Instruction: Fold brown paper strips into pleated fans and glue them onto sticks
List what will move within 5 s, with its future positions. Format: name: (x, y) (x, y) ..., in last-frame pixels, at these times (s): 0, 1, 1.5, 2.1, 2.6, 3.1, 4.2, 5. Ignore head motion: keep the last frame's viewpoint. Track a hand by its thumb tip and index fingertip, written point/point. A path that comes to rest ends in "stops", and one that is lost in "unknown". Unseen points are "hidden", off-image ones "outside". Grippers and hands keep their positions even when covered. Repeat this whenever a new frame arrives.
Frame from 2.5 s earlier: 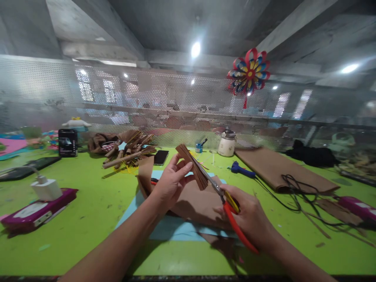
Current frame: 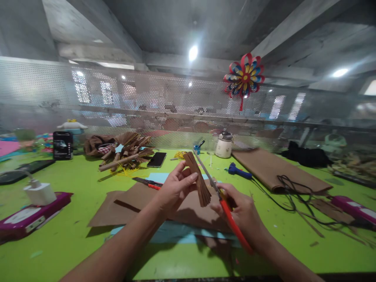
scissors with red and yellow handles: (222, 200) (242, 211) stops
pleated brown paper bundle: (198, 179) (198, 180) (202, 193) (203, 192) (204, 186) (203, 176) (202, 184) (203, 182)
left hand: (198, 175)/(196, 164) (199, 180)/(202, 175) (201, 193)/(206, 192) (206, 197)/(205, 195) (202, 191)/(201, 194) (197, 182)/(200, 181) (203, 194)/(209, 179) (202, 192)/(209, 178)
right hand: (214, 205)/(215, 190) (230, 184)/(229, 178) (211, 200)/(202, 190) (210, 195)/(199, 194) (210, 191)/(211, 193) (215, 184)/(208, 173) (211, 181)/(206, 173) (209, 175)/(206, 171)

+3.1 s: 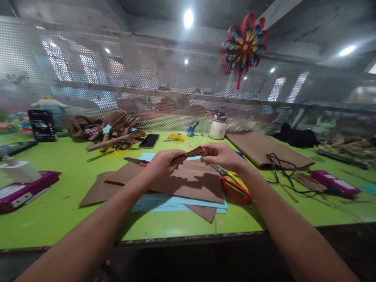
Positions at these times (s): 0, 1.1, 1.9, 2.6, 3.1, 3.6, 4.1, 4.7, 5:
pleated brown paper bundle: (191, 154) (189, 161) (190, 160) (191, 161) (190, 164) (189, 171) (185, 161) (167, 158) (167, 160)
left hand: (184, 160)/(188, 159) (190, 170)/(197, 157) (189, 169)/(197, 155) (190, 170)/(196, 159) (192, 169)/(193, 169) (193, 168)/(197, 169) (186, 161)/(191, 159) (170, 157)/(173, 154) (170, 160)/(172, 156)
right hand: (202, 161)/(196, 151) (198, 158)/(193, 150) (196, 152)/(194, 149) (196, 159)/(194, 152) (194, 162)/(188, 151) (196, 162)/(188, 149) (192, 155)/(191, 147) (187, 136)/(189, 138) unknown

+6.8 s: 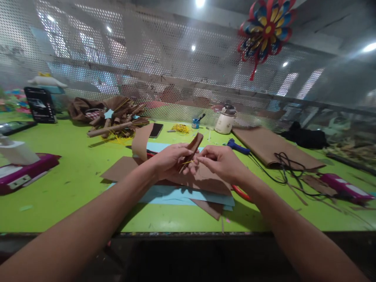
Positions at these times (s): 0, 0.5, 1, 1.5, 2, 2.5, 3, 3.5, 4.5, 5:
pleated brown paper bundle: (191, 151) (186, 150) (189, 152) (195, 157) (194, 158) (195, 160) (194, 163) (199, 162) (184, 144) (177, 144)
yellow string: (189, 163) (188, 170) (182, 183) (191, 169) hidden hidden hidden (202, 156) (181, 154) (174, 172)
left hand: (194, 153)/(200, 154) (190, 150)/(196, 149) (194, 153)/(199, 151) (199, 159)/(203, 160) (201, 159)/(202, 167) (201, 157)/(200, 171) (202, 156)/(202, 169) (204, 160)/(208, 162) (187, 139)/(192, 138) (181, 140)/(183, 140)
right hand: (199, 159)/(200, 164) (202, 177)/(199, 181) (192, 174)/(190, 179) (200, 159)/(198, 161) (203, 155)/(203, 157) (204, 153)/(205, 156) (204, 153)/(203, 155) (213, 147)/(213, 149) (193, 165)/(194, 165) (187, 185)/(184, 188)

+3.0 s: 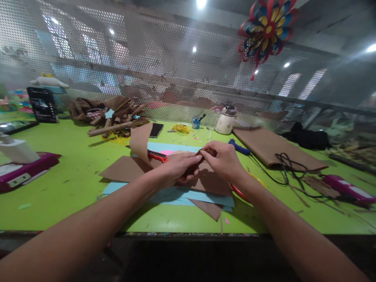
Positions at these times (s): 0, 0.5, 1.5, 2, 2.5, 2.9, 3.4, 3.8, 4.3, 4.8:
pleated brown paper bundle: (194, 163) (199, 162) (184, 144) (177, 144) (183, 145) (196, 155) (200, 153) (195, 148) (174, 138) (178, 139)
yellow string: hidden (202, 156) (181, 154) (174, 172) (174, 188) (177, 192) (177, 194) (176, 192) (171, 186) (173, 185)
left hand: (202, 156)/(202, 169) (204, 160)/(208, 162) (186, 139)/(192, 138) (180, 140)/(183, 140) (190, 144)/(191, 148) (202, 155)/(207, 158) (203, 158)/(209, 160) (198, 155)/(200, 156) (179, 142)/(180, 142) (182, 142)/(185, 143)
right hand: (204, 153)/(203, 155) (213, 147)/(213, 149) (193, 165)/(193, 165) (186, 185)/(183, 188) (197, 154)/(199, 162) (204, 142)/(206, 149) (210, 139)/(210, 145) (214, 135)/(211, 140) (218, 138)/(217, 142) (246, 140)/(245, 146)

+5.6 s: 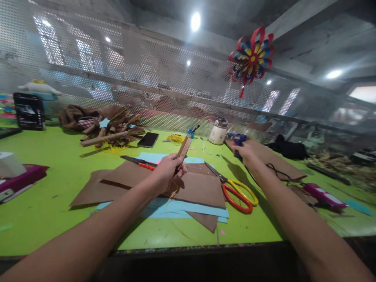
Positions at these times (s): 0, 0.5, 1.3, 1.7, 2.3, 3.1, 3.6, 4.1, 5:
pleated brown paper bundle: (182, 154) (184, 158) (185, 157) (186, 157) (188, 157) (187, 157) (187, 156) (189, 156) (191, 156)
blue hot glue gun: (237, 142) (224, 158) (222, 161) (225, 159) (233, 155) (235, 154) (231, 158) (243, 151) (244, 152)
left hand: (186, 158)/(187, 160) (188, 162)/(189, 164) (189, 160)/(189, 164) (190, 161)/(189, 165) (191, 162)/(191, 166) (192, 162)/(192, 164) (191, 161)/(191, 163) (192, 162)/(192, 164) (193, 163)/(195, 164)
right hand: (231, 148)/(231, 146) (216, 162)/(212, 166) (214, 163)/(213, 172) (215, 160)/(216, 171) (218, 156)/(219, 167) (219, 157)/(220, 167) (216, 160)/(220, 172) (220, 155)/(220, 163) (222, 155)/(220, 160)

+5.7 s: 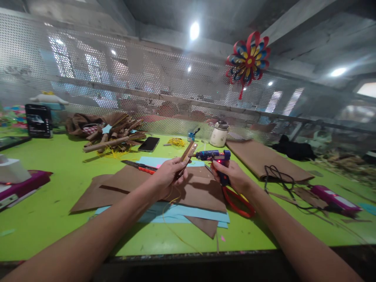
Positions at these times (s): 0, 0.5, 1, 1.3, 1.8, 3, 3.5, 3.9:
blue hot glue gun: (216, 158) (214, 160) (218, 154) (222, 151) (221, 151) (213, 162) stops
right hand: (214, 163)/(215, 172) (212, 166)/(212, 174) (218, 160)/(216, 165) (221, 156)/(219, 161) (220, 158)/(218, 161) (210, 169)/(207, 174) (211, 169)/(211, 174) (213, 167)/(211, 171)

